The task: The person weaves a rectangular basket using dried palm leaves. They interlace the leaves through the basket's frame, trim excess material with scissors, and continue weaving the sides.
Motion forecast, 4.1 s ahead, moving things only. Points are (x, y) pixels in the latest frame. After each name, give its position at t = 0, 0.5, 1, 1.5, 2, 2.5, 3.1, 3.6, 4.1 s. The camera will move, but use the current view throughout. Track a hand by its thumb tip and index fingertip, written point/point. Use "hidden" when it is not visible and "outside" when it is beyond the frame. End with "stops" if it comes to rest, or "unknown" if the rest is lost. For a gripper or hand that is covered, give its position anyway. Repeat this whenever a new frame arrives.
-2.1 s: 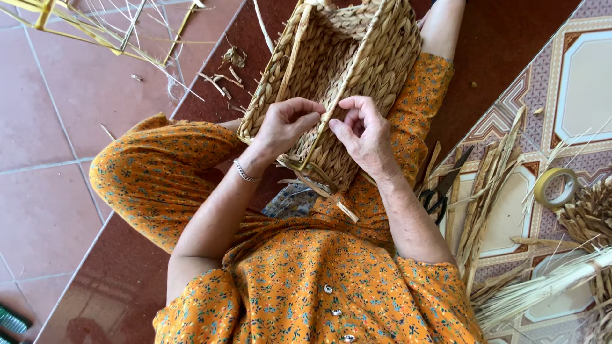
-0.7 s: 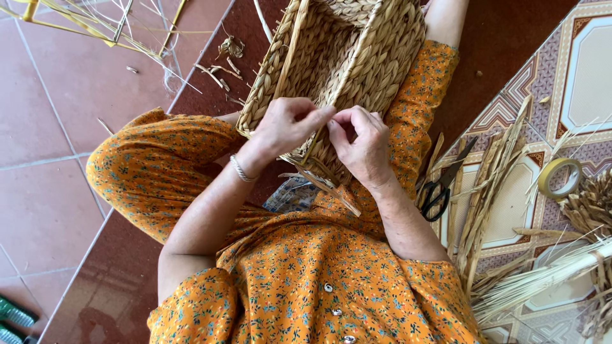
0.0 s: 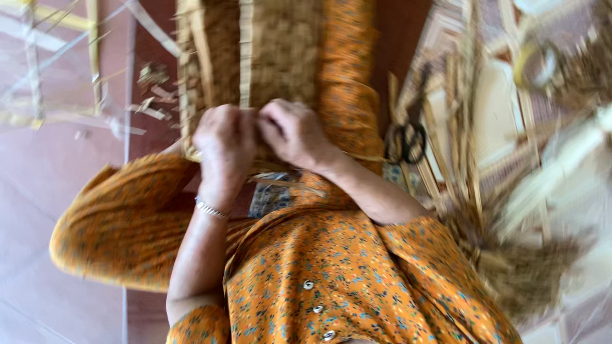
rectangular woven basket: (253, 67) (266, 59) (258, 50) (250, 49) (249, 59) (240, 58) (221, 42) (237, 40) (249, 48)
tied bundle of dried leaves: (526, 268) (526, 268) (526, 268) (526, 268) (526, 268) (526, 268) (531, 227) (520, 234) (544, 170)
pale flat dried leaf strip: hidden hidden hidden (447, 79) (455, 83) (419, 83) hidden hidden hidden
left hand: (249, 111)/(242, 123) (230, 105)/(229, 120) (218, 100)/(213, 112) (208, 97)/(205, 109) (205, 101)/(202, 112) (198, 102)/(194, 111) (168, 86)/(165, 102) (193, 86)/(188, 94) (210, 85)/(205, 95)
right hand: (261, 120)/(265, 119) (413, 116)/(418, 116) (457, 124)/(455, 127) (440, 116)/(450, 113) (454, 119)/(451, 117) (418, 118)/(421, 114) (432, 238)/(464, 200) (448, 239)/(465, 215) (452, 93)/(486, 71)

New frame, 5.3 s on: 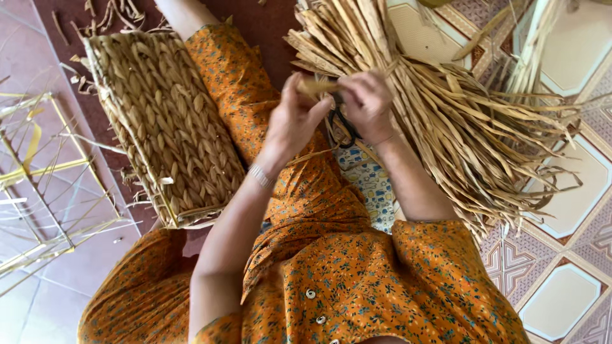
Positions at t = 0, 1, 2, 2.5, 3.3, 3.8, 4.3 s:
black scissors: (339, 126) (339, 126) (339, 126) (339, 126) (399, 152) (324, 133) (318, 111)
tied bundle of dried leaves: (426, 105) (436, 113) (450, 96) (476, 96) stops
long wide dried leaf strip: (330, 86) (315, 103) (148, 66) (174, 103) (181, 115) (187, 123) (191, 124)
left hand: (324, 105)/(298, 76) (293, 82)/(296, 77) (34, 74)/(46, 72) (64, 130)/(71, 120) (84, 161)/(88, 155) (92, 172)/(93, 165) (103, 169)/(105, 163)
right hand: (339, 84)/(342, 81) (395, 91)/(403, 93) (413, 98)/(432, 63) (366, 118)/(370, 117) (405, 166)/(416, 146) (360, 122)/(330, 135) (332, 101)/(315, 107)

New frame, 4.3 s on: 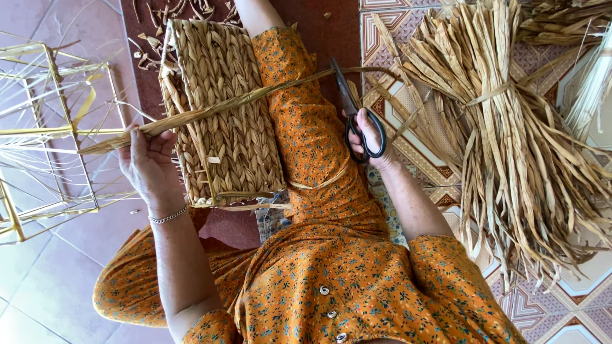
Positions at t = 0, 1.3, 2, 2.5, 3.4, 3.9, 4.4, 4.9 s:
black scissors: (356, 115) (354, 101) (386, 109) (423, 151) (391, 143) stops
long wide dried leaf strip: (225, 105) (221, 115) (192, 110) (175, 110) (171, 133) (189, 136) (279, 136) (290, 111)
thin dried leaf strip: (327, 183) (327, 183) (327, 183) (327, 183) (317, 162) (426, 104) (410, 107) (410, 107)
left hand: (132, 133)/(135, 127) (140, 133)/(140, 127) (106, 145)/(113, 140) (95, 143)/(100, 133) (122, 159)/(139, 142) (122, 183)/(133, 168) (285, 212)/(279, 202) (280, 181)/(271, 164)
right hand: (365, 109)/(343, 112) (374, 94)/(339, 103) (384, 115)/(384, 122) (423, 155)/(416, 153) (364, 157)/(360, 144) (459, 103)/(459, 93) (287, 136)/(278, 136) (289, 140)/(279, 127)

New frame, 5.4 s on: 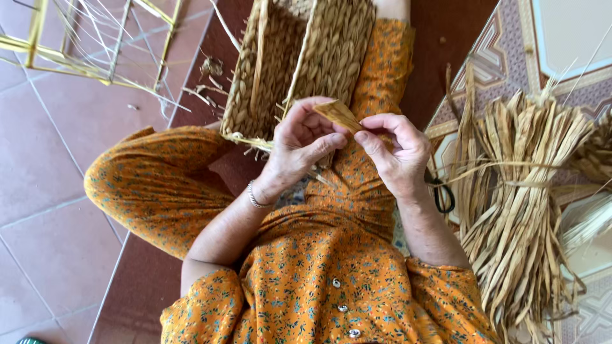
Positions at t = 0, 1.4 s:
left hand: (337, 139)/(334, 110) (338, 121)/(337, 113)
right hand: (355, 130)/(364, 119) (361, 113)/(360, 107)

